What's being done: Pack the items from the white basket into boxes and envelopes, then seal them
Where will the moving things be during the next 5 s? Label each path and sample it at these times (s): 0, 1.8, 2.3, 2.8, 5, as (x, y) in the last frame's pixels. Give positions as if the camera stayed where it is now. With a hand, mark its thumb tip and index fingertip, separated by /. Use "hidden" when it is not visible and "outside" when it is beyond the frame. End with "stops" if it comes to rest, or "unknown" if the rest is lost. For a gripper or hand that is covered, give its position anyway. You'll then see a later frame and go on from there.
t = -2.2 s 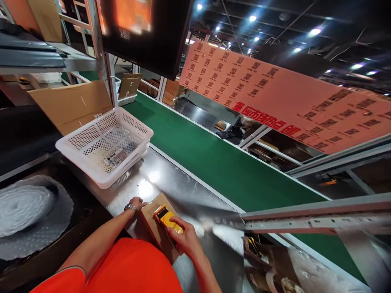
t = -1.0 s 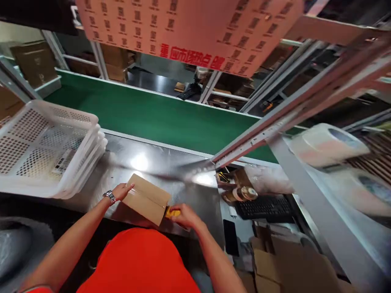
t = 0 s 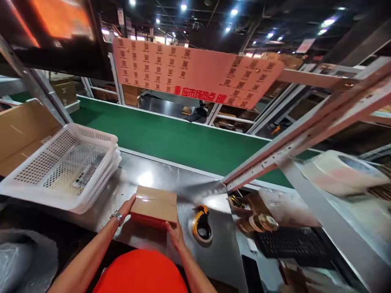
small taped cardboard box: (155, 207) (154, 192) (154, 192) (154, 192) (165, 197)
white shipping label: (84, 177) (147, 199) (159, 197) (155, 198) (162, 189)
right hand: (166, 218)/(167, 210) (162, 198)/(172, 182) (164, 209)/(161, 210) (165, 212)/(164, 214) unknown

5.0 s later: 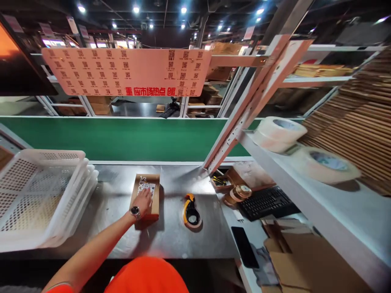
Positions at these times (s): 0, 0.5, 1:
small taped cardboard box: (146, 198) (150, 195) (154, 196)
left hand: (151, 201)/(154, 199) (154, 195)/(153, 186) (154, 195)/(152, 186)

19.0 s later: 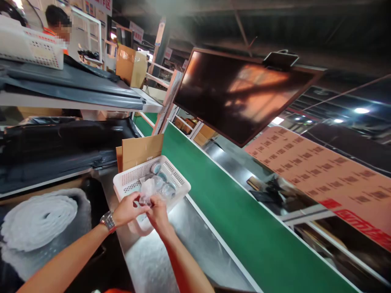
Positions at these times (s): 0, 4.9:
clear bubble wrap pouch: (147, 192) (166, 239)
left hand: (149, 202)/(144, 201) (168, 260)/(172, 262)
right hand: (142, 204)/(146, 208) (181, 260)/(174, 263)

